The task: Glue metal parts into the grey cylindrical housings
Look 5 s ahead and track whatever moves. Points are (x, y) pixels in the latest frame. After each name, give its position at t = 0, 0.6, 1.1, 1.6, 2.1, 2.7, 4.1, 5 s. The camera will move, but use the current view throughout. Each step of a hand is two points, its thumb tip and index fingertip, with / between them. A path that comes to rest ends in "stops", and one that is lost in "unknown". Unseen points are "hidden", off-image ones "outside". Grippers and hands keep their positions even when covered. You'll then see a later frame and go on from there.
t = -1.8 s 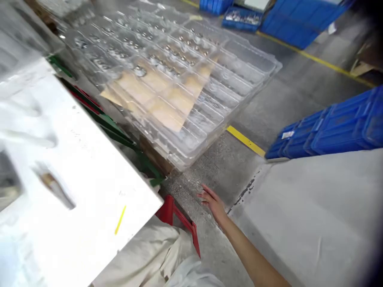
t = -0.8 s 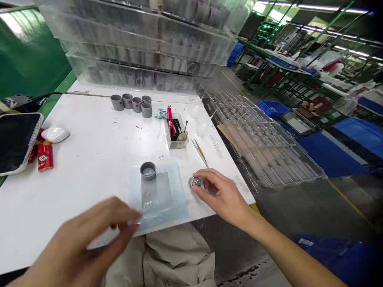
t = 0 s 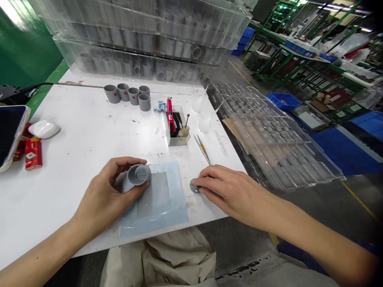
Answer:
round metal part: (195, 186) (186, 175) (156, 153) (149, 164) (148, 164) (146, 166) (144, 175) (142, 170)
grey cylindrical housing: (137, 177) (142, 174) (139, 169) (134, 170) (134, 170) (135, 172) (144, 176) (143, 170)
thin metal probe with knob: (187, 122) (187, 122) (187, 122) (187, 122) (187, 122) (187, 122) (187, 122) (152, 145)
left hand: (149, 179)/(141, 163) (143, 182)/(147, 162) (138, 174)/(139, 161) (132, 168)/(136, 160) (132, 168)/(135, 161) (132, 170)/(138, 162) (143, 181)/(140, 158) (142, 178)/(143, 164)
right hand: (204, 188)/(194, 186) (187, 171)/(187, 175) (165, 153)/(158, 148) (160, 164)/(149, 159) (160, 166)/(148, 160) (156, 169)/(146, 161) (168, 149)/(168, 157) (161, 138)/(151, 139)

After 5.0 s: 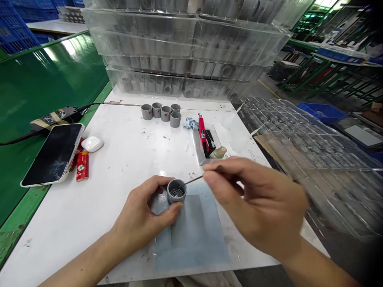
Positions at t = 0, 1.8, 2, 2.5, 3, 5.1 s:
round metal part: (177, 193) (186, 212) (186, 213) (186, 213) (182, 208) hidden
grey cylindrical housing: (177, 193) (185, 210) (186, 211) (185, 211) (183, 209) hidden
thin metal probe with knob: (202, 176) (257, 181) (203, 201) (206, 198) (254, 139) (225, 143)
left hand: (176, 202)/(178, 187) (175, 214)/(186, 196) (174, 212)/(188, 195) (174, 214)/(188, 196) (174, 212)/(185, 194) (113, 145)/(108, 141)
right hand: (214, 170)/(207, 172) (250, 183)/(251, 180) (206, 199)/(201, 202) (214, 194)/(210, 198) (271, 131)/(271, 133) (240, 144)/(238, 136)

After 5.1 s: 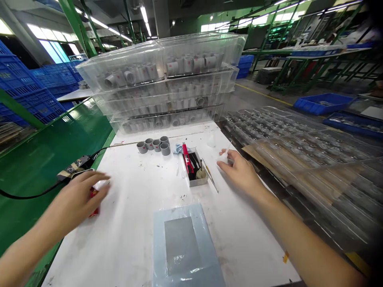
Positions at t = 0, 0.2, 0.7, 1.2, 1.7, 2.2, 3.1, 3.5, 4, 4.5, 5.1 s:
grey cylindrical housing: (142, 147) (142, 147) (157, 220) (163, 231) (165, 242) (164, 245) (164, 246) (164, 247) (164, 249) (165, 241) (165, 243)
white squeeze glue bottle: (225, 158) (225, 157) (219, 179) (213, 208) (209, 213) (204, 215) (202, 215) (203, 214) (205, 214) (202, 213) (200, 213)
left hand: (114, 183)/(112, 180) (146, 153)/(142, 145) (149, 216)/(147, 208) (167, 240)/(165, 219) (154, 235)/(168, 233) (155, 238)/(169, 237) (154, 237)/(170, 237) (155, 238)/(171, 237) (155, 236)/(173, 239) (164, 240)/(166, 228) (161, 240)/(169, 230)
right hand: (220, 162)/(221, 154) (221, 159)/(219, 155) (213, 176)/(223, 156) (211, 208)/(196, 208) (205, 217)/(189, 216) (193, 219)/(193, 234) (190, 220)/(193, 234) (192, 219)/(194, 234) (199, 221)/(192, 230) (196, 217)/(183, 215) (192, 219)/(184, 218)

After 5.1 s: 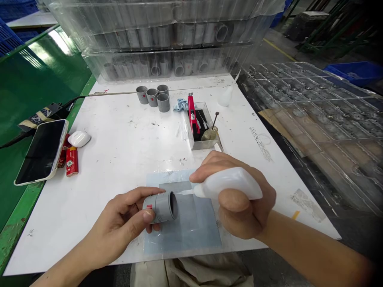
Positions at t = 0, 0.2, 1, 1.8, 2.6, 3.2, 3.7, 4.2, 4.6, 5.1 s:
grey cylindrical housing: (160, 207) (160, 207) (159, 207) (160, 205) (164, 229) (162, 232) (162, 231) (164, 230) (165, 228) (164, 216)
white squeeze glue bottle: (229, 184) (228, 184) (224, 183) (220, 181) (294, 251) (260, 246) (256, 241) (255, 244) (258, 245) (274, 240)
left hand: (154, 205)/(165, 193) (155, 205)/(165, 193) (152, 207)/(162, 191) (153, 208)/(161, 190) (158, 238)/(170, 211) (156, 233)/(173, 217) (154, 233)/(171, 213) (154, 232)/(170, 212) (152, 233)/(170, 213) (159, 230)/(169, 208)
right hand: (222, 196)/(194, 188) (218, 196)/(192, 188) (213, 193)/(197, 204) (205, 183)/(197, 205) (332, 247)/(261, 230) (270, 240)/(227, 229) (264, 233)/(223, 226) (263, 234)/(224, 232) (264, 234)/(225, 236) (297, 233)/(239, 222)

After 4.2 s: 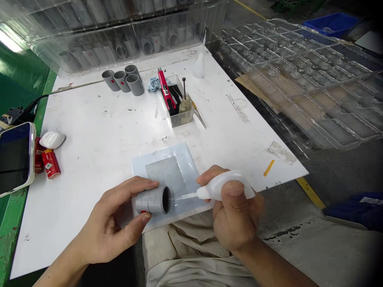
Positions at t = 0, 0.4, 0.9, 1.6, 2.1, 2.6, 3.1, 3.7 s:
grey cylindrical housing: (153, 201) (154, 200) (152, 190) (152, 197) (152, 198) (149, 201) stops
white squeeze glue bottle: (226, 186) (228, 185) (242, 176) (225, 178) (222, 180) (220, 182) (211, 179) (214, 175)
left hand: (146, 206)/(156, 185) (145, 208)/(155, 185) (150, 204)/(154, 181) (148, 207)/(151, 188) (151, 207)/(154, 189) (147, 206)/(149, 196) stops
right hand: (229, 175)/(202, 186) (230, 175)/(203, 188) (257, 165)/(213, 174) (231, 167)/(201, 176) (228, 168)/(199, 181) (227, 171)/(200, 185) (215, 168)/(192, 185) (222, 162)/(196, 177)

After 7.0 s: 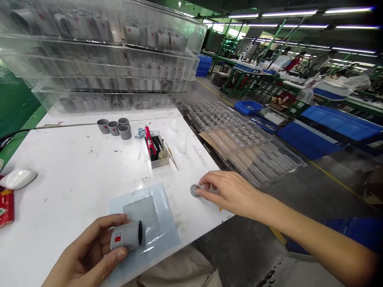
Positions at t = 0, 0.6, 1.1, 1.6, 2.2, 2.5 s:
round metal part: (196, 191) (191, 190) (176, 195) (145, 226) (142, 229) (141, 230)
right hand: (199, 190)/(201, 188) (195, 191)/(196, 187) (184, 198)/(177, 196) (157, 228)/(146, 220) (154, 229)/(143, 222) (154, 230)/(143, 223)

